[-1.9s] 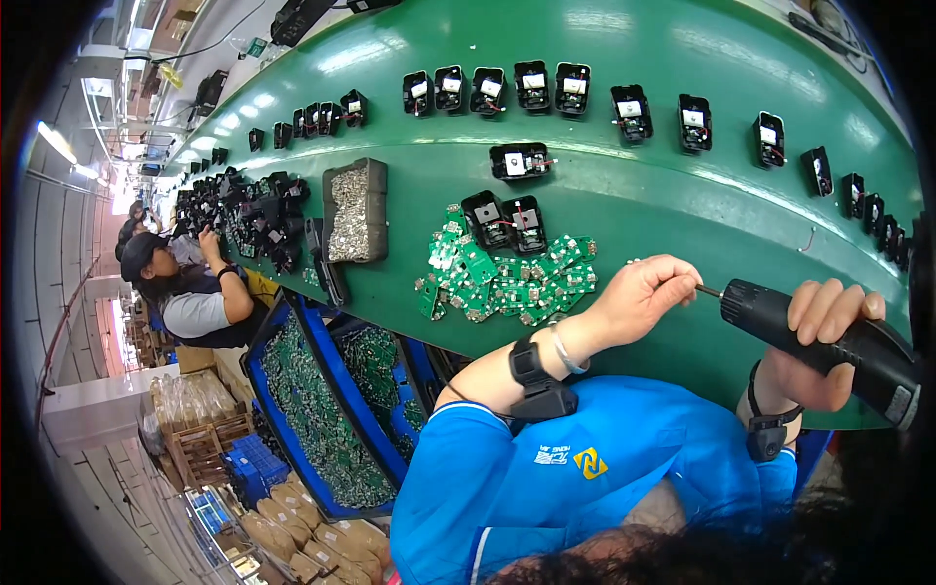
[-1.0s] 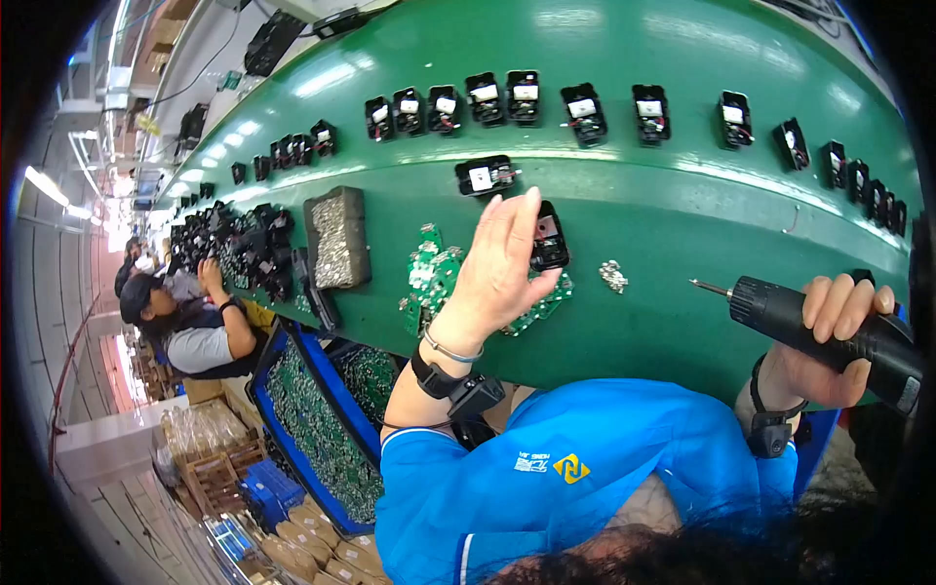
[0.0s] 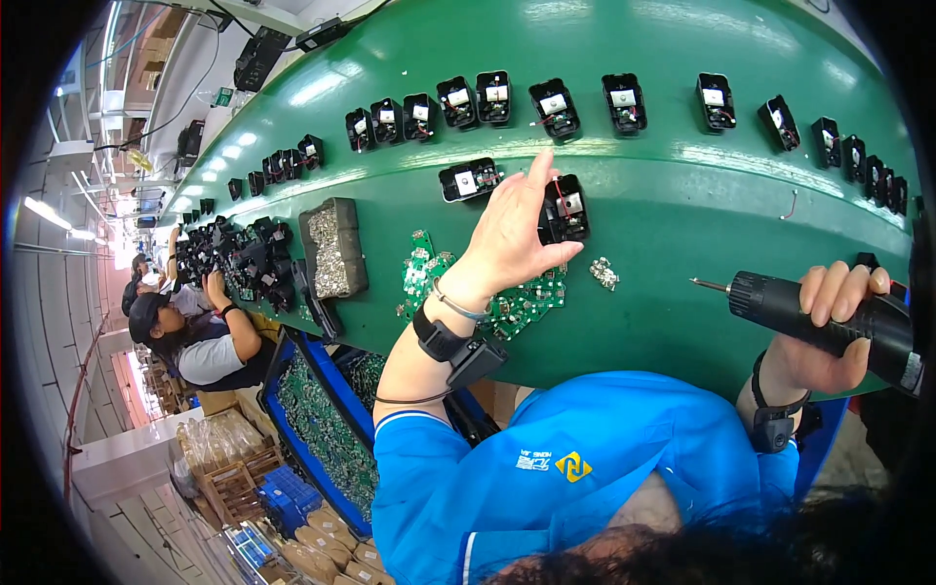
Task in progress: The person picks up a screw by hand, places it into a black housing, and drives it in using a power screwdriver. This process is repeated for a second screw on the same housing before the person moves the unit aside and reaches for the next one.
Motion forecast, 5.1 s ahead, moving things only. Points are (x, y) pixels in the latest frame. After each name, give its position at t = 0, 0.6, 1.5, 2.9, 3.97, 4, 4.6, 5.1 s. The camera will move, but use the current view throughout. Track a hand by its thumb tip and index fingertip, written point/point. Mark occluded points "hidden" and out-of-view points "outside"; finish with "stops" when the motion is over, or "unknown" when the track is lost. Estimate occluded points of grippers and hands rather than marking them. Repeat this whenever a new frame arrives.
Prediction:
black power screwdriver: (826, 317) (842, 318) (828, 283) (892, 330) (848, 321) (847, 320) (855, 311) (859, 306)
black housing with circuit board: (567, 208) (710, 253) (716, 249) (711, 136) (678, 97) stops
black housing with circuit board: (546, 225) (608, 247) stops
small silver screw: (693, 281) (720, 259) hidden hidden hidden hidden hidden hidden
left hand: (572, 247)/(550, 149) (686, 287)/(708, 201) (696, 288)/(720, 203) (689, 170)/(698, 86) (648, 287)/(646, 280) (649, 287)/(646, 281) (657, 272)/(661, 261) (664, 272)/(664, 255)
right hand: (859, 359)/(875, 275) (844, 350)/(868, 267) (813, 292)/(837, 229) unknown

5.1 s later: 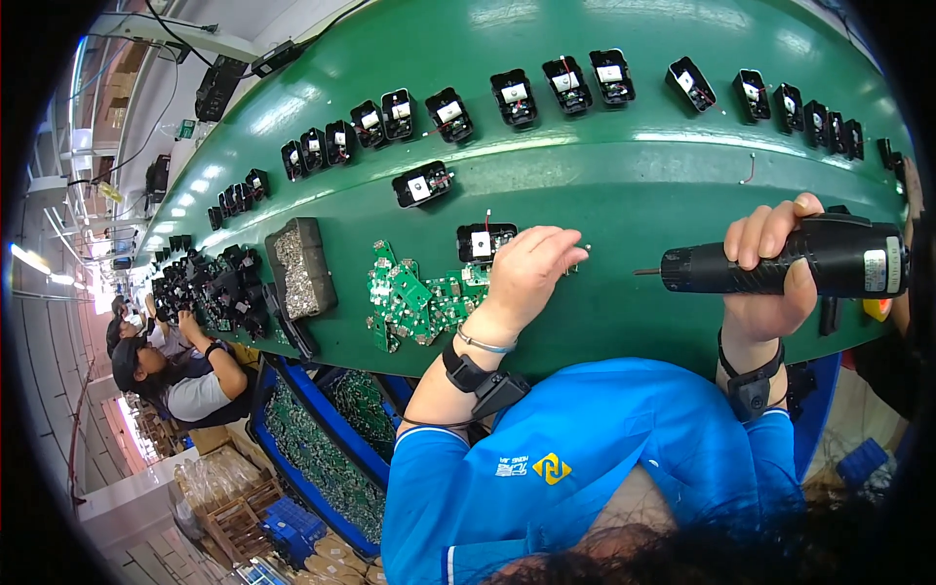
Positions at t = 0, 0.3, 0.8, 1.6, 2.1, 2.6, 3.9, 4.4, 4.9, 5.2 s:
black power screwdriver: (784, 263) (792, 279) (797, 295) (780, 306) (796, 301) (803, 280) (806, 294) (799, 290) (795, 289) (791, 301)
black housing with circuit board: (487, 241) (487, 241) (487, 241) (487, 241) (487, 241) (487, 241) (681, 248) stops
small silver screw: hidden (615, 273) (619, 279) (624, 274) (626, 275) (647, 271) (685, 242) hidden hidden hidden
left hand: (580, 256)/(576, 239) (591, 263)/(605, 255) (596, 273)/(613, 269) (615, 264)/(629, 276) (628, 285)/(635, 276) (556, 272)/(473, 222) (660, 289)/(666, 199) (660, 290)/(673, 205) stops
right hand: (806, 273)/(800, 191) (847, 313)/(844, 197) (847, 340)/(851, 219) (809, 375)/(834, 246) (823, 361)/(840, 240) (843, 317)/(846, 217) (807, 343)/(838, 255) (799, 341)/(835, 254) (788, 339)/(826, 263) (762, 345)/(802, 284)

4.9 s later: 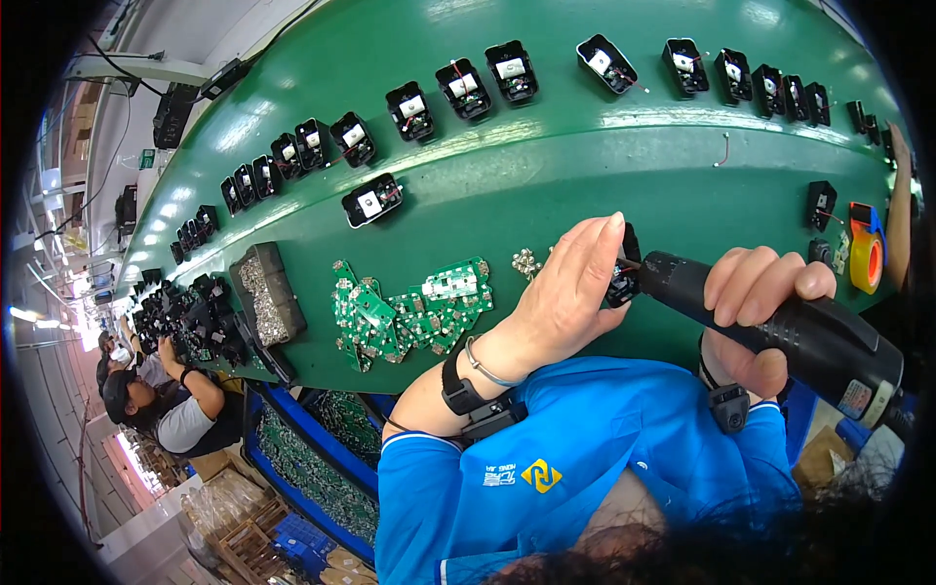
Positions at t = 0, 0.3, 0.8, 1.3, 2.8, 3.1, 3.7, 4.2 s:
black power screwdriver: (772, 319) (766, 335) (814, 327) (832, 298) (838, 287) (842, 292) (778, 82) (691, 34)
black housing with circuit board: (622, 266) (624, 270) (602, 233) (558, 81) (527, 93) stops
black housing with white rim: (605, 64) (605, 64) (605, 64) (605, 64) (605, 64) (605, 64) (605, 64) (576, 60)
small silver screw: hidden hidden hidden hidden (661, 242) (671, 239) (629, 68) hidden
left hand: (617, 299)/(624, 214) (621, 304)/(621, 212) (598, 262)/(614, 173) (570, 109)/(557, 43) (647, 228)/(662, 244) (660, 232)/(673, 237) (613, 113)/(575, 36) (595, 113)/(574, 51)
right hand: (760, 383)/(815, 284) (725, 388)/(782, 312) (821, 410)/(878, 304) (861, 342)/(876, 262) (867, 348)/(887, 246) (869, 354)/(891, 255) (773, 74)/(772, 23) (666, 21)/outside

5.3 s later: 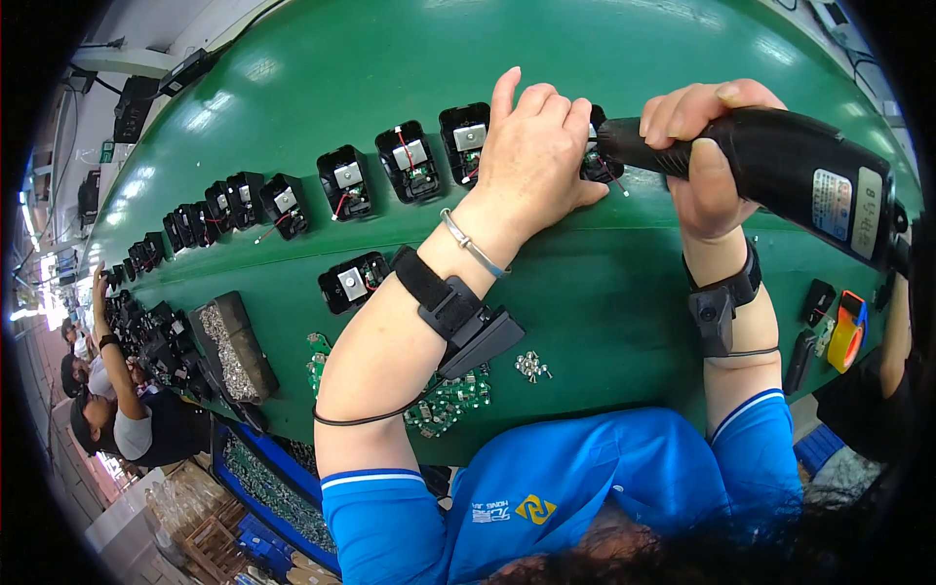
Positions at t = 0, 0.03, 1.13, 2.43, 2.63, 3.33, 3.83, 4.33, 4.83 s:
black power screwdriver: (750, 156) (744, 156) (813, 376) (865, 359) (875, 271) (838, 205) (829, 204) (819, 208) (818, 201)
black housing with white rim: (597, 146) (594, 147) (574, 138) stops
small silver screw: hidden hidden hidden (718, 277) (778, 205) (729, 153) hidden hidden hidden
left hand: (598, 182)/(584, 111) (596, 182)/(583, 113) (570, 365)/(580, 359) (721, 272)/(711, 240) (690, 202)/(701, 119) (686, 187)/(687, 124) (676, 188)/(678, 127) (668, 187)/(671, 126) (661, 187)/(666, 125)
right hand: (699, 147)/(727, 82) (691, 151)/(718, 84) (825, 395)/(842, 318) unknown

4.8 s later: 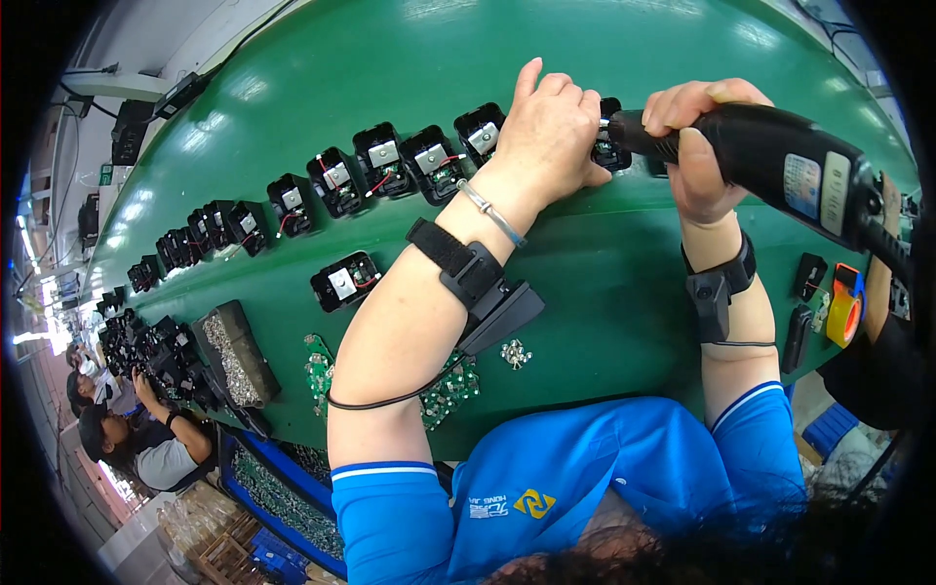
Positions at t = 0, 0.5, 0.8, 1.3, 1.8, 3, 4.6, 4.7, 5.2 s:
black power screwdriver: (746, 151) (716, 131) (710, 107) (822, 317) (832, 373) (877, 403) (861, 180) (858, 173) (848, 166)
small silver screw: hidden hidden hidden hidden hidden (723, 332) (740, 142) hidden hidden
left hand: (599, 169)/(595, 104) (596, 160)/(590, 97) (593, 165)/(586, 111) (579, 276)/(568, 242) (562, 348)/(557, 348) (715, 334)/(728, 327) (690, 175)/(706, 96) (691, 173)/(705, 101) unknown
right hand: (687, 141)/(716, 90) (649, 115)/(676, 74) (632, 106)/(653, 58) (831, 341)/(850, 252) (840, 387)/(855, 321) unknown

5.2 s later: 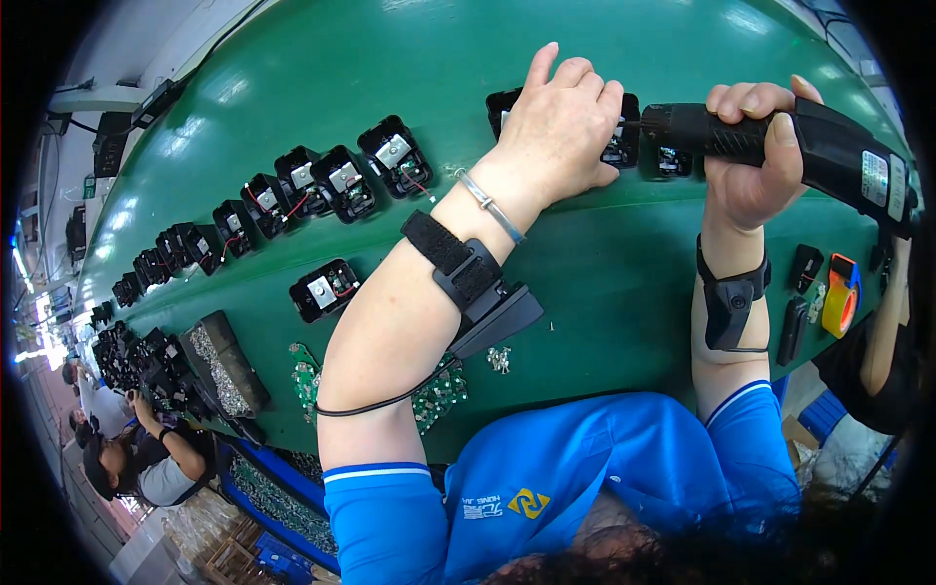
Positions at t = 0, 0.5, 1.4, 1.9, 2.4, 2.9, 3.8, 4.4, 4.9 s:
black power screwdriver: (778, 142) (777, 140) (769, 140) (759, 145) (751, 147) (740, 149) (721, 136) (770, 165) (766, 167)
right hand: (787, 132)/(793, 75) (785, 133)/(790, 78) (780, 136)/(785, 78) (768, 141)/(779, 82) (756, 140)/(774, 83) (730, 138)/(759, 85) (682, 132)/(703, 55) (799, 172)/(792, 97) (780, 178)/(783, 102)

